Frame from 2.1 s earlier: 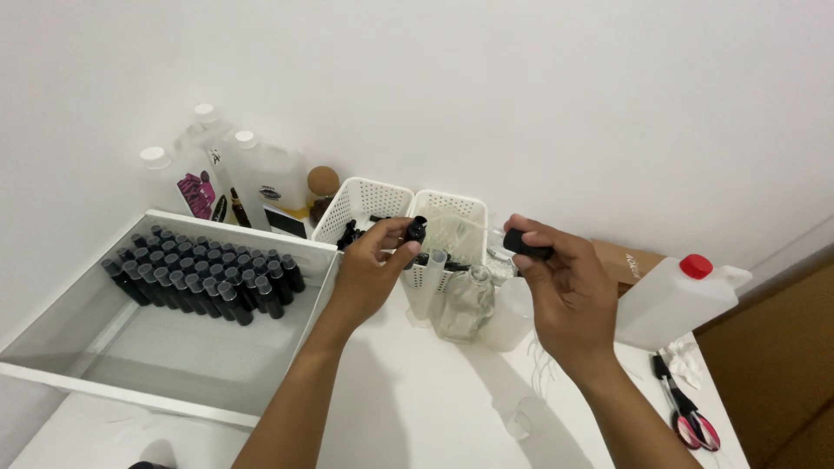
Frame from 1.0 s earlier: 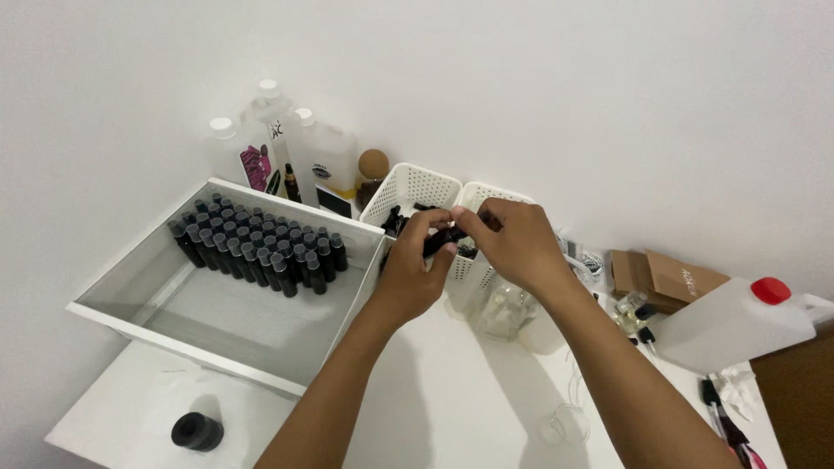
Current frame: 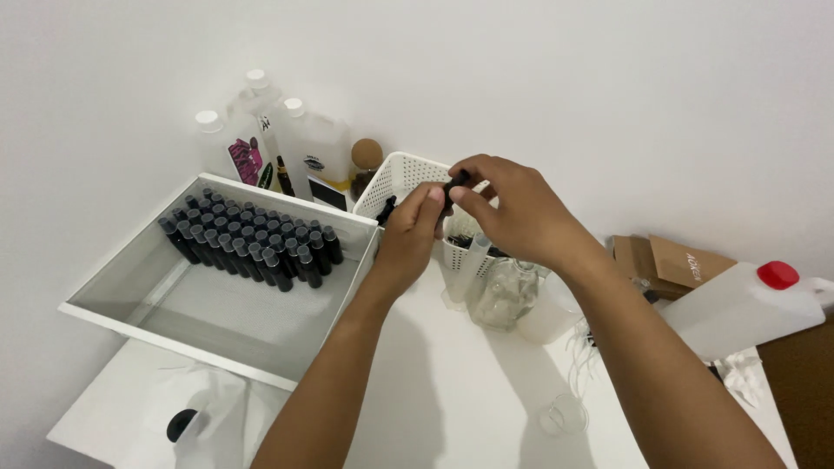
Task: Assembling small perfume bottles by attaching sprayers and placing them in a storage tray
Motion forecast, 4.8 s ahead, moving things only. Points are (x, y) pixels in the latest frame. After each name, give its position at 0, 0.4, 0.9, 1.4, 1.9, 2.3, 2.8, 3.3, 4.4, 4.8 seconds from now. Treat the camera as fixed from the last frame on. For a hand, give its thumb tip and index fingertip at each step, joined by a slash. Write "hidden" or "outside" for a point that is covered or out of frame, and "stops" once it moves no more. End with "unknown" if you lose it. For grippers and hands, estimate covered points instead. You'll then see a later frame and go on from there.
small black perfume bottle: (439, 208) (433, 232) (443, 237) (455, 192) (478, 185) (529, 263) (546, 313) (492, 277) (366, 248) (323, 262)
black sprayer head: (457, 181) (452, 186) (454, 182) (473, 160) (439, 152) (518, 209) (532, 261) (477, 226) (353, 210) hidden
small clear cap: hidden hidden hidden hidden hidden hidden hidden (442, 180) (349, 196) (314, 235)
left hand: (434, 190)/(455, 196) (433, 190)/(459, 204) (435, 219)/(464, 225) (470, 195)/(465, 178) (473, 172)/(471, 145) (428, 199)/(432, 206) (414, 210)/(417, 209) (451, 185)/(448, 172) (350, 179)/(378, 165) (319, 187)/(333, 215)
right hand: (457, 190)/(452, 182) (449, 197)/(432, 196) (453, 192)/(417, 199) (461, 168)/(444, 163) (481, 194)/(479, 155) (540, 263)/(532, 249) (555, 317)/(547, 294) (497, 279)/(492, 260) (494, 290)/(473, 290) (539, 334)/(505, 328)

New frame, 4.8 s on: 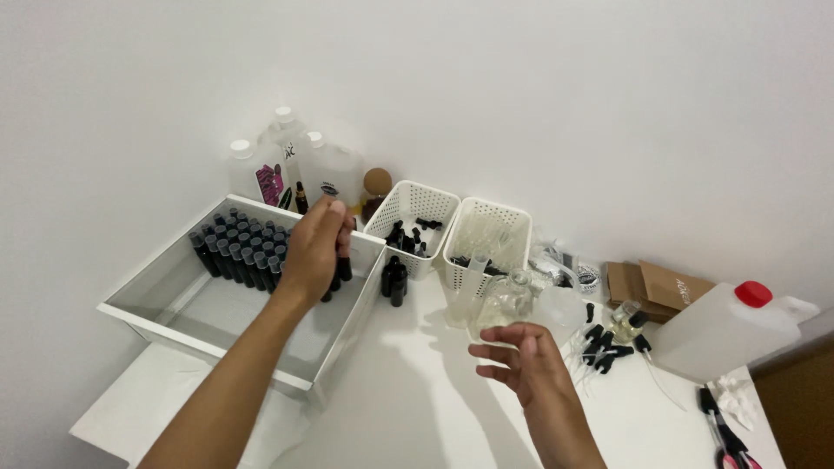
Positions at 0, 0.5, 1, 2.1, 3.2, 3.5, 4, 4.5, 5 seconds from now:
small black perfume bottle: (338, 272) (305, 286) (303, 296) stops
small clear cap: (332, 247) (305, 277) (304, 287) (310, 290) hidden hidden hidden (295, 280) (297, 278)
left hand: (339, 203)/(350, 229) (314, 286)/(314, 277) (313, 295)/(317, 285) (316, 300)/(320, 286) (298, 291)/(298, 277) (308, 283)/(309, 262) (319, 281)/(321, 269) (300, 288)/(303, 263) (290, 289)/(302, 272)
right hand: (532, 338)/(502, 335) (548, 388)/(527, 382) (533, 389)/(515, 383) (518, 389)/(504, 386) (511, 394)/(495, 389) (508, 394)/(494, 389) (515, 395)/(500, 390) (540, 346)/(524, 342) (559, 341)/(541, 341)

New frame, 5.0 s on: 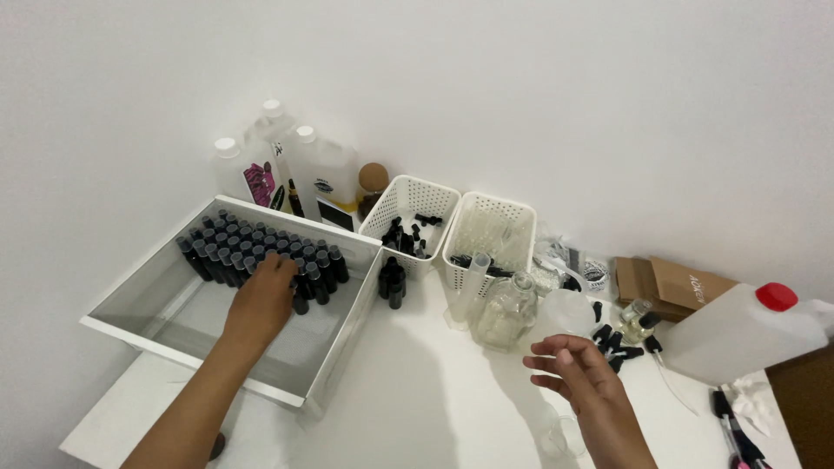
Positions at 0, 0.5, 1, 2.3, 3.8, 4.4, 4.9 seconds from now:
clear glass bottle: (504, 314) (504, 314) (504, 314) (500, 327) (522, 306) (523, 301) (522, 295)
translucent squeeze bottle: (562, 318) (562, 318) (563, 325) (583, 315) hidden hidden hidden
left hand: (283, 292)/(294, 274) (350, 289)/(351, 269) (464, 327)/(457, 289) (450, 337)/(451, 321) stops
right hand: (562, 350)/(544, 348) (621, 314)/(611, 305) (550, 343)/(590, 297) (480, 346)/(533, 309) (509, 327)/(494, 271) (512, 322)/(497, 271) (514, 321)/(496, 269)

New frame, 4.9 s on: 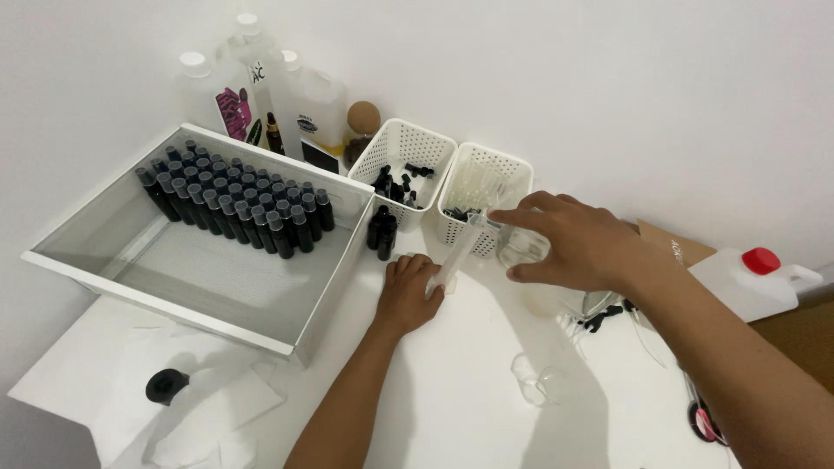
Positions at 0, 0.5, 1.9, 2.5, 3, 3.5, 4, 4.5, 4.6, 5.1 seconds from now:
clear glass bottle: (526, 248) (526, 242) (526, 240) (525, 241) (526, 242) (519, 270) (503, 271) stops
right hand: (516, 274)/(498, 221) (515, 272)/(497, 217) (516, 269)/(497, 213) (513, 270)/(496, 213) (514, 273)/(497, 216) (500, 293)/(506, 226) (490, 283)/(527, 240) (548, 272)/(594, 245) (611, 275)/(643, 266) (545, 289)/(589, 269)

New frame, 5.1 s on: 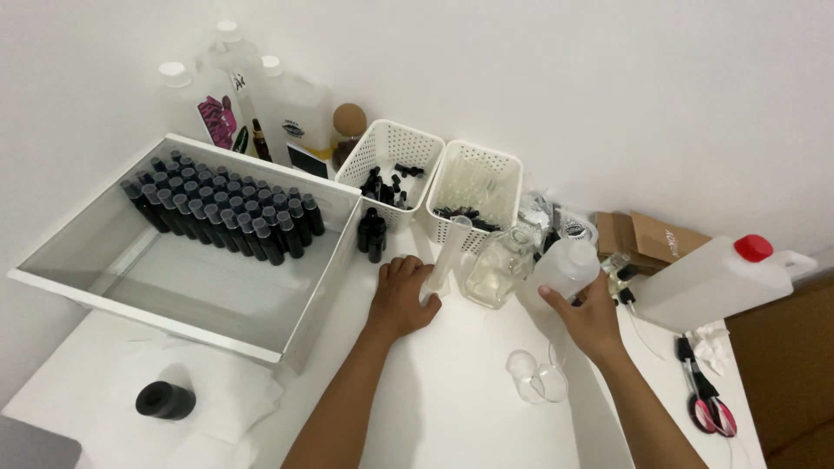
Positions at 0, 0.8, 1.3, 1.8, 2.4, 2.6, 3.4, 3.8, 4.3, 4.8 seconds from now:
translucent squeeze bottle: (560, 275) (545, 290) (547, 294) (548, 294) (546, 295) (546, 294) (551, 295) (566, 276) (558, 272) (558, 272)
small glass beaker: (534, 378) (534, 378) (534, 378) (534, 378) (534, 378) (534, 378) (534, 378) (534, 378) (534, 378) (443, 307)
left hand: (433, 298)/(432, 274) (434, 299)/(433, 273) (436, 300)/(435, 276) (435, 299)/(435, 277) (435, 299)/(435, 274) (436, 299)/(435, 275) (435, 298)/(434, 271) (411, 272)/(422, 263) (402, 282)/(413, 276) (449, 329)/(435, 286)
right hand: (540, 285)/(584, 264) (527, 315)/(571, 270) (536, 316)/(571, 275) (538, 315)/(574, 276) (537, 316)/(573, 276) (538, 316)/(573, 276) (539, 318)/(574, 272) (548, 294)/(583, 265) (551, 422)/(552, 338) (463, 299)/(480, 240)

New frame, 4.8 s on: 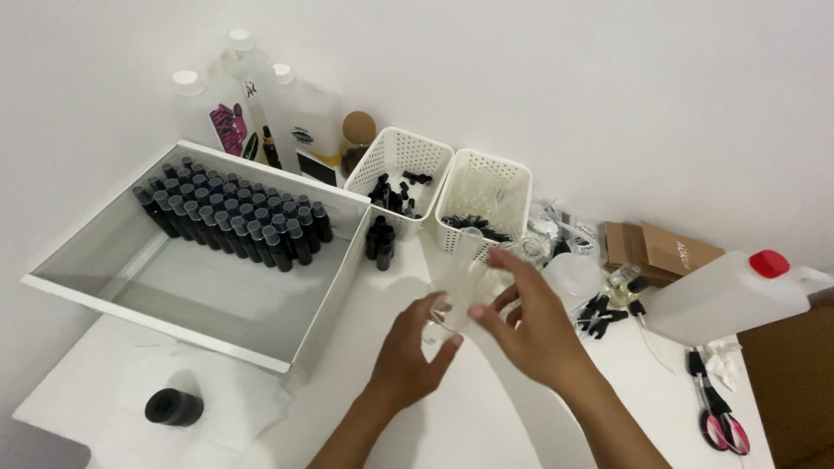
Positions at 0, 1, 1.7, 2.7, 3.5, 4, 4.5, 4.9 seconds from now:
plastic graduated cylinder: (460, 262) (520, 303) (541, 292) (502, 242) (504, 236) (507, 235) (505, 233) (499, 233)
small glass beaker: (452, 317) (443, 303) (449, 302) (459, 268) stops
left hand: (457, 339)/(444, 295) (455, 317)/(439, 277) (470, 317)/(450, 276) (470, 284)/(455, 242) stops
right hand: (472, 309)/(490, 250) (522, 285)/(509, 241) (543, 279)/(512, 248) (509, 250)/(502, 235) (512, 243)/(505, 226) (516, 245)/(507, 228) (513, 242)/(506, 226) (510, 240)/(503, 226)

